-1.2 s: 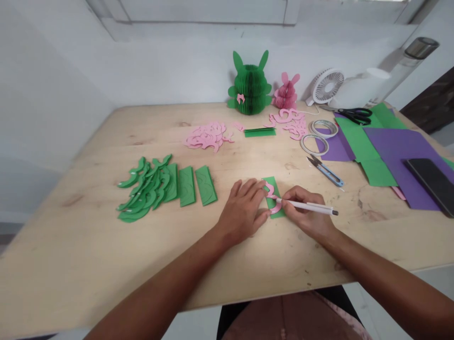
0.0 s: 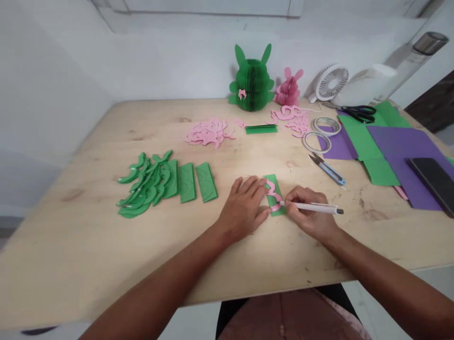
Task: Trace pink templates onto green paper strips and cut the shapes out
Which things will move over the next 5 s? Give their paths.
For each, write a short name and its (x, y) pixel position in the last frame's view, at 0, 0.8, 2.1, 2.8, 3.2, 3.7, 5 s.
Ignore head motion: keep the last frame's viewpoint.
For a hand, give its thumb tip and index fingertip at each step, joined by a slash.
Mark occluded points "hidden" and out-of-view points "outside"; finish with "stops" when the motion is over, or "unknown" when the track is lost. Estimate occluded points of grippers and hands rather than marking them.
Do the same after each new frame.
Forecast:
white pen: (311, 207) (309, 203) (311, 197) (306, 193) (304, 195) (304, 195) (308, 195)
right hand: (288, 203)/(289, 208) (283, 204)/(284, 207) (284, 197)/(280, 198) (278, 203)/(278, 203) (276, 203)/(277, 204) (278, 204)/(277, 204) (281, 204)/(280, 204)

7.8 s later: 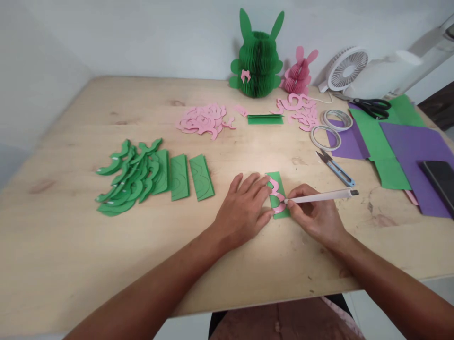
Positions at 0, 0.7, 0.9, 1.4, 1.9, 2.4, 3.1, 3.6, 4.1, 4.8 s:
white pen: (320, 197) (319, 197) (318, 198) (314, 199) (310, 201) (318, 194) (318, 194) (318, 196) stops
right hand: (288, 203)/(287, 204) (288, 201)/(288, 202) (287, 201)/(286, 201) (282, 200)/(280, 199) (281, 202)/(277, 196) (286, 197)/(285, 195) (287, 199)/(288, 199) (288, 200)/(287, 200) stops

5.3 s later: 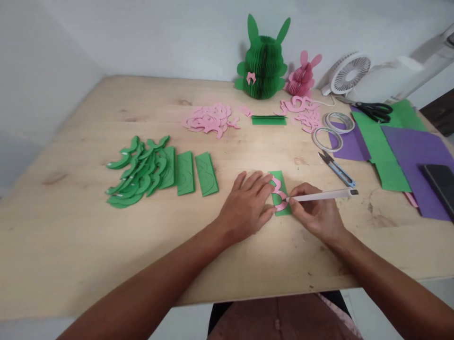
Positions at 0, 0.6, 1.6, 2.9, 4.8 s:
white pen: (321, 195) (320, 197) (341, 204) (348, 225) (348, 238)
left hand: (274, 208)/(274, 192) (275, 208)/(275, 191) (272, 209)/(275, 194) (264, 196)/(268, 187) (277, 181)/(273, 171)
right hand: (291, 201)/(290, 203) (289, 203)/(288, 205) (298, 193)/(290, 186) (295, 199)/(284, 194) (295, 201)/(286, 194)

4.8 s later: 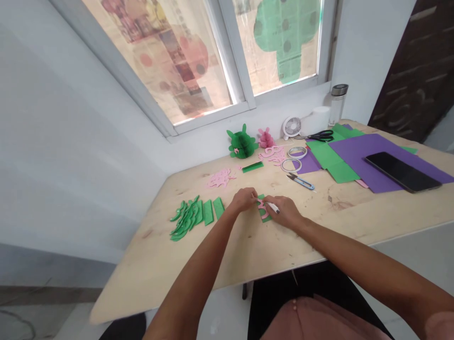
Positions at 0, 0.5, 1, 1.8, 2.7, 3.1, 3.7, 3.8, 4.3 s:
white pen: (272, 207) (272, 206) (273, 205) (279, 198) (277, 203) stops
pink curved paper template: (262, 206) (263, 206) (258, 201) (250, 192) hidden hidden hidden hidden hidden
green paper strip: (264, 209) (264, 209) (264, 209) (264, 209) (265, 209) (265, 208) (262, 204) (260, 197) (261, 195)
right hand: (268, 206)/(264, 204) (268, 206)/(263, 204) (268, 206)/(262, 203) (271, 197)/(267, 194) (280, 196)/(274, 192) (280, 196)/(275, 194) (270, 194)/(268, 191) (267, 196)/(264, 195) (266, 198)/(267, 203)

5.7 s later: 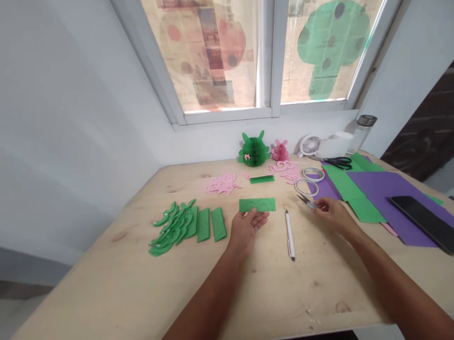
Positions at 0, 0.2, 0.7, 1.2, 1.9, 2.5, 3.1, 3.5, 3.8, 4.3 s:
green paper strip: (257, 205) (255, 202) (254, 196) (248, 196) (247, 194) (255, 196) stops
blue thread snips: (309, 203) (298, 207) (299, 200) (283, 207) (279, 216) (278, 220) stops
left hand: (258, 207)/(255, 209) (255, 204)/(253, 206) (256, 199)/(254, 202) (253, 199)/(251, 202) (252, 198)/(252, 202) (261, 201)/(258, 203) stops
right hand: (313, 210)/(313, 209) (303, 206)/(303, 207) (298, 204)/(297, 196) (281, 208)/(281, 204) (280, 208)/(272, 221) (276, 212)/(272, 225) stops

